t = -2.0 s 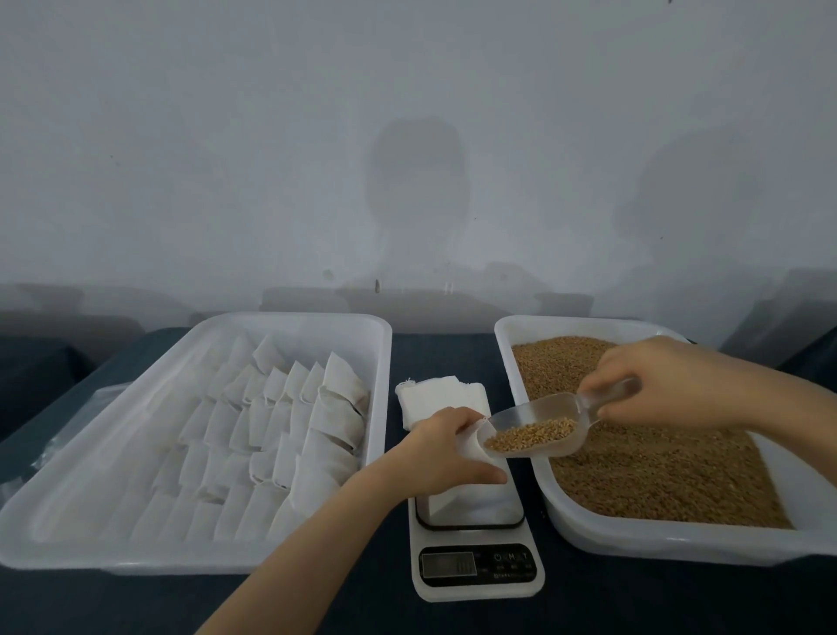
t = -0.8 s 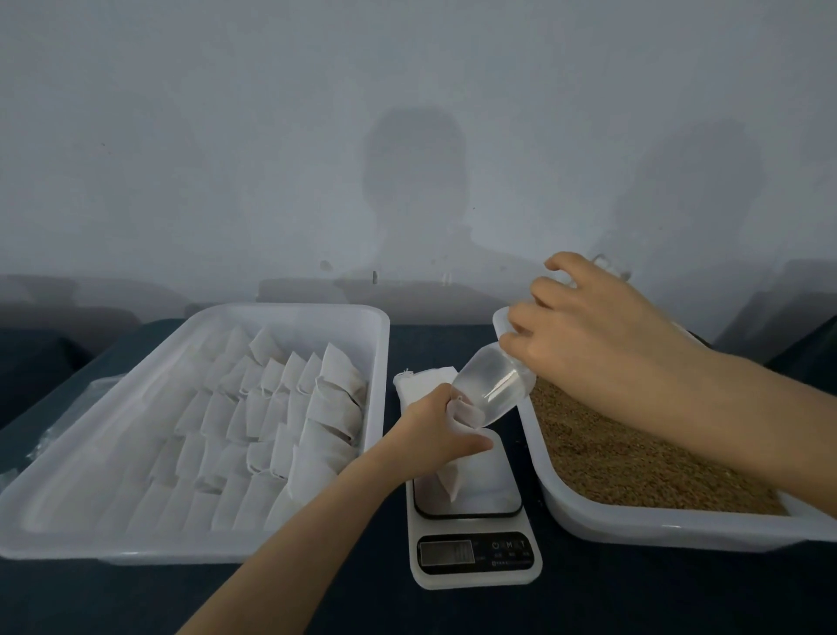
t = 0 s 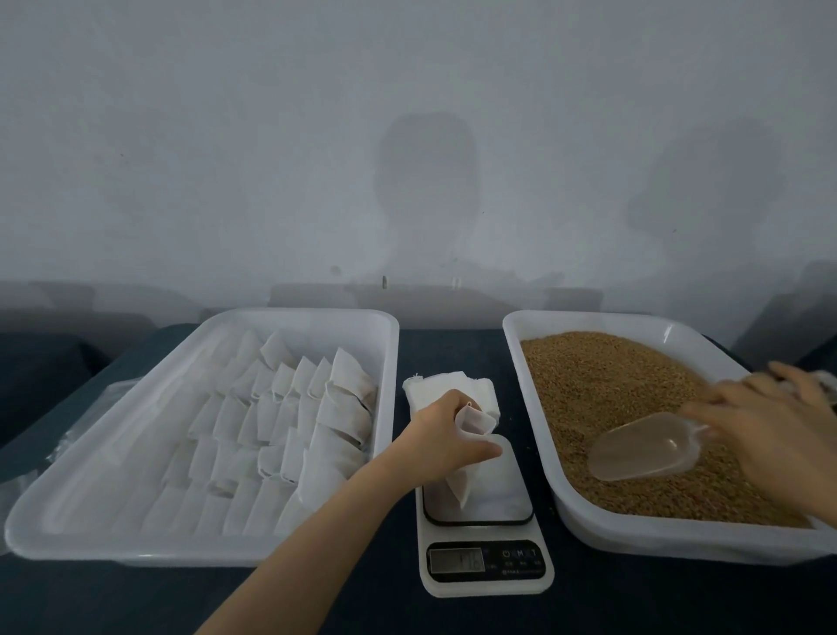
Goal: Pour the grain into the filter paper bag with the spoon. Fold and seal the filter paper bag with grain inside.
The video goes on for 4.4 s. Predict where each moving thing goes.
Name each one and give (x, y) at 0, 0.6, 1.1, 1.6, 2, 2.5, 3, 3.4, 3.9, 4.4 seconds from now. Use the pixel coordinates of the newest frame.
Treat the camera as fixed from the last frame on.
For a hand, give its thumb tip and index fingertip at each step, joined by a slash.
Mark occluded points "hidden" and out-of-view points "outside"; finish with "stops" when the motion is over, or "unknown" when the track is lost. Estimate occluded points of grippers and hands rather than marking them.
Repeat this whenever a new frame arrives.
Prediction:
clear plastic scoop: (674, 440) (649, 460) (651, 453) (611, 414) (557, 398) (533, 384) (515, 385) (522, 385) (615, 399) (578, 417)
right hand: (760, 465)/(691, 424) (683, 462)/(653, 439) (693, 458)/(665, 431) (650, 422)/(624, 395) (592, 384)/(562, 368) (561, 356)/(517, 346) (584, 355)/(535, 349) (601, 363)/(542, 349) (646, 410)/(629, 406) (566, 412)/(554, 379)

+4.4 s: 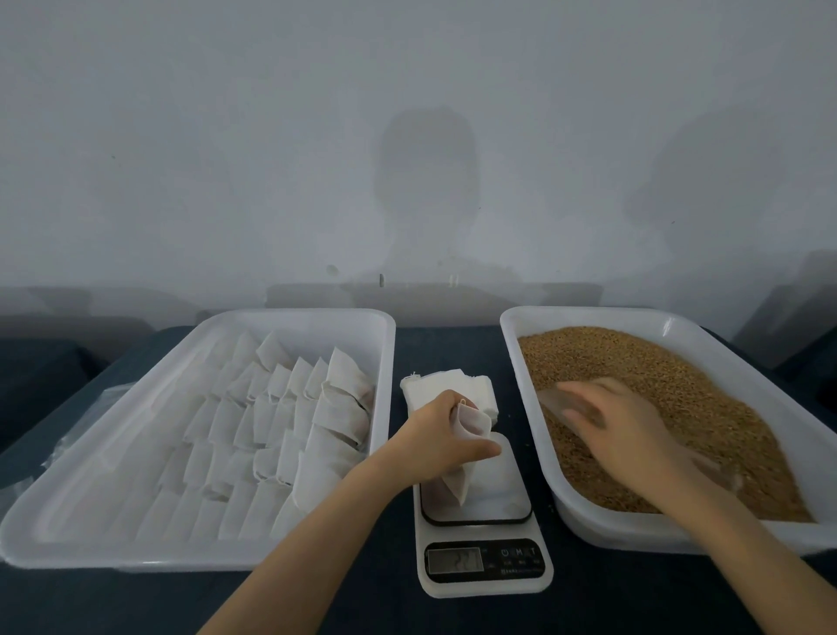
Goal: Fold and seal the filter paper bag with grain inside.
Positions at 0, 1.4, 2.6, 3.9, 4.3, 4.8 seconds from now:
clear plastic scoop: (575, 414) (618, 430) stops
white filter paper bag: (464, 454) (467, 447) (469, 445) (468, 445) (471, 451) (332, 315)
left hand: (500, 441)/(474, 406) (456, 407)/(444, 411) (437, 380)/(439, 413) (447, 385)/(442, 412) (471, 440)/(464, 437) (320, 311)/(323, 320)
right hand: (564, 409)/(551, 376) (494, 413)/(488, 403) (501, 410)/(488, 404) (497, 416)/(486, 409) (487, 427)/(481, 425) (503, 409)/(486, 401)

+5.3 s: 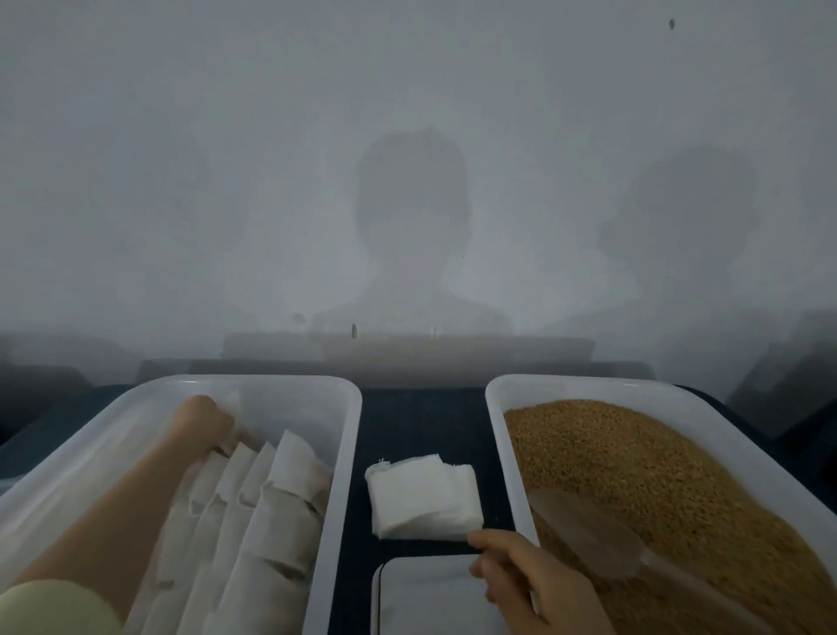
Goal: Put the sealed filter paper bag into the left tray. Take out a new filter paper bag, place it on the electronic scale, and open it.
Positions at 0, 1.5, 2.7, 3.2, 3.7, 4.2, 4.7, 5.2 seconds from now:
white filter paper bag: (235, 422) (213, 444) stops
white filter paper bag: hidden (399, 451) outside (458, 631) outside outside (445, 591) (454, 573)
left hand: (220, 426)/(218, 437) (375, 455)/(372, 449) (457, 585)/(462, 589) (459, 598)/(463, 571) (460, 588)/(449, 583) (459, 574)/(438, 560) (423, 526)/(417, 489) (446, 555)/(419, 488)
right hand: (481, 556)/(462, 540) (498, 551)/(476, 544) (457, 603)/(468, 612) (446, 601)/(463, 609) outside (460, 593)/(442, 556) (496, 575)/(476, 588) (492, 570)/(486, 596)

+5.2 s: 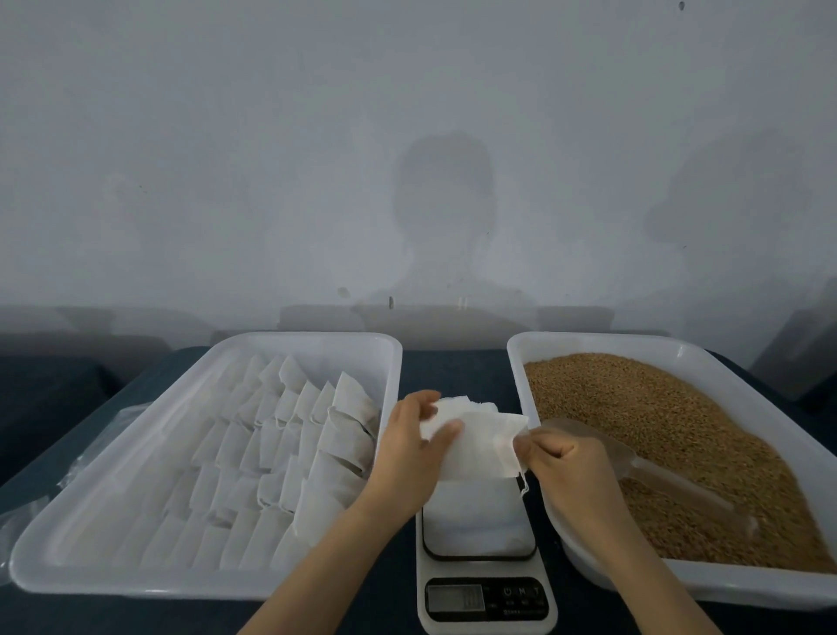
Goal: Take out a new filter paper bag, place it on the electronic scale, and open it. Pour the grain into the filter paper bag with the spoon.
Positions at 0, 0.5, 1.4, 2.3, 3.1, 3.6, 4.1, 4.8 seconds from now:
clear plastic scoop: (626, 463) (626, 463) (616, 425) (629, 430) (590, 442) (575, 437) (548, 421) (527, 414)
white filter paper bag: (479, 446) (475, 484) (481, 485) (476, 484) (472, 490) (472, 492) (477, 493) (478, 486)
left hand: (473, 437)/(452, 392) (512, 494)/(497, 443) (511, 494)/(501, 436) (506, 487)/(494, 425) (507, 485)/(494, 426) (507, 489)/(494, 433) (510, 487)/(499, 443) (502, 477)/(485, 435)
right hand: (507, 444)/(501, 457) (500, 438)/(488, 444) (622, 420)/(637, 427) (648, 449)/(651, 442) (627, 453)/(614, 429) (597, 428)/(590, 418) (566, 389)/(566, 391) (586, 391)/(558, 389)

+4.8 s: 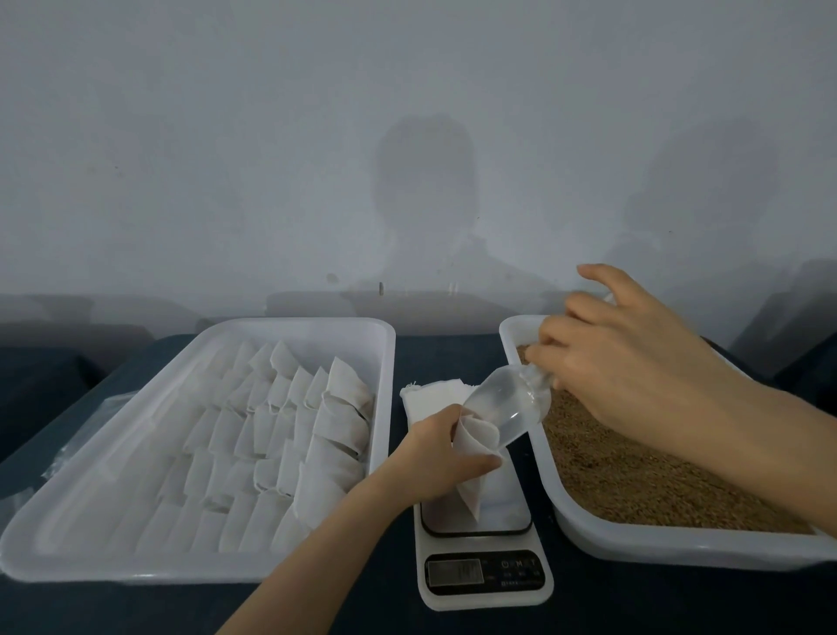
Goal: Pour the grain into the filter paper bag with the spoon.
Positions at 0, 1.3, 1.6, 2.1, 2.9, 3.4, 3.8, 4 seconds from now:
clear plastic scoop: (526, 391) (643, 459) (652, 456) (648, 427) (553, 397) (530, 391) (522, 403) (531, 395)
right hand: (583, 368)/(556, 366) (653, 445)/(634, 427) (673, 456)/(656, 438) (674, 436)/(657, 408) (589, 373)/(564, 357) (575, 371)/(550, 355) (600, 365)/(556, 354) (601, 364)/(565, 343)

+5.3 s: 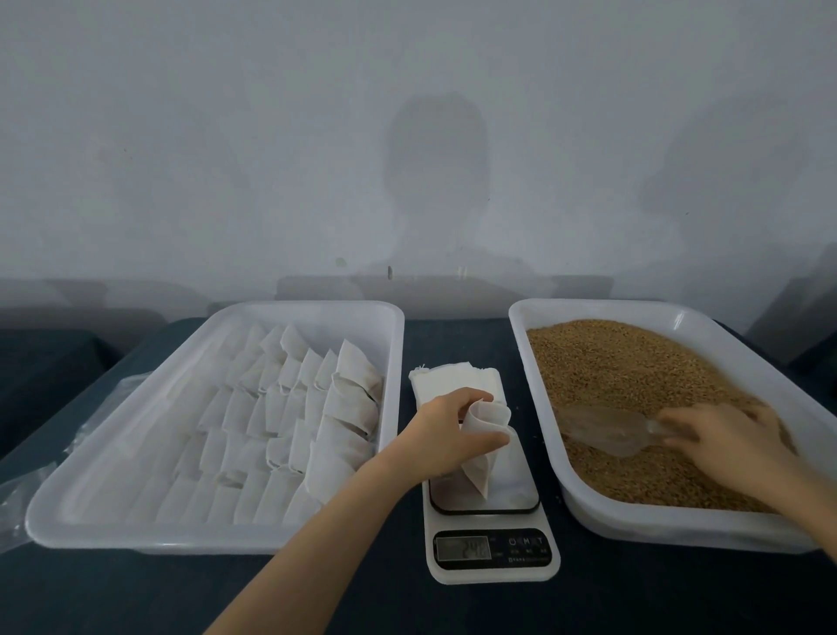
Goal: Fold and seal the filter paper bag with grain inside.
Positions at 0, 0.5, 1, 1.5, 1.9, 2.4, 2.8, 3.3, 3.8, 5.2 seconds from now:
white filter paper bag: (484, 446) (483, 445) (482, 449) (486, 453) (482, 423) (480, 434) (481, 434) (481, 434) (481, 434) (482, 446)
left hand: (504, 430)/(492, 390) (505, 431)/(491, 391) (501, 432)/(489, 389) (472, 408)/(474, 408) (452, 391)/(453, 397) (452, 407)/(456, 409) (444, 403)/(455, 400) (441, 402)/(455, 400) (437, 402)/(454, 403) (488, 432)/(484, 424)
right hand: (655, 430)/(641, 416) (572, 410)/(556, 383) (486, 435)/(483, 430) (506, 421)/(498, 413) (514, 398)/(505, 379) (507, 412)/(498, 400) (511, 409)/(498, 396) (511, 410)/(498, 397) (510, 410)/(497, 397) (493, 423)/(486, 423)

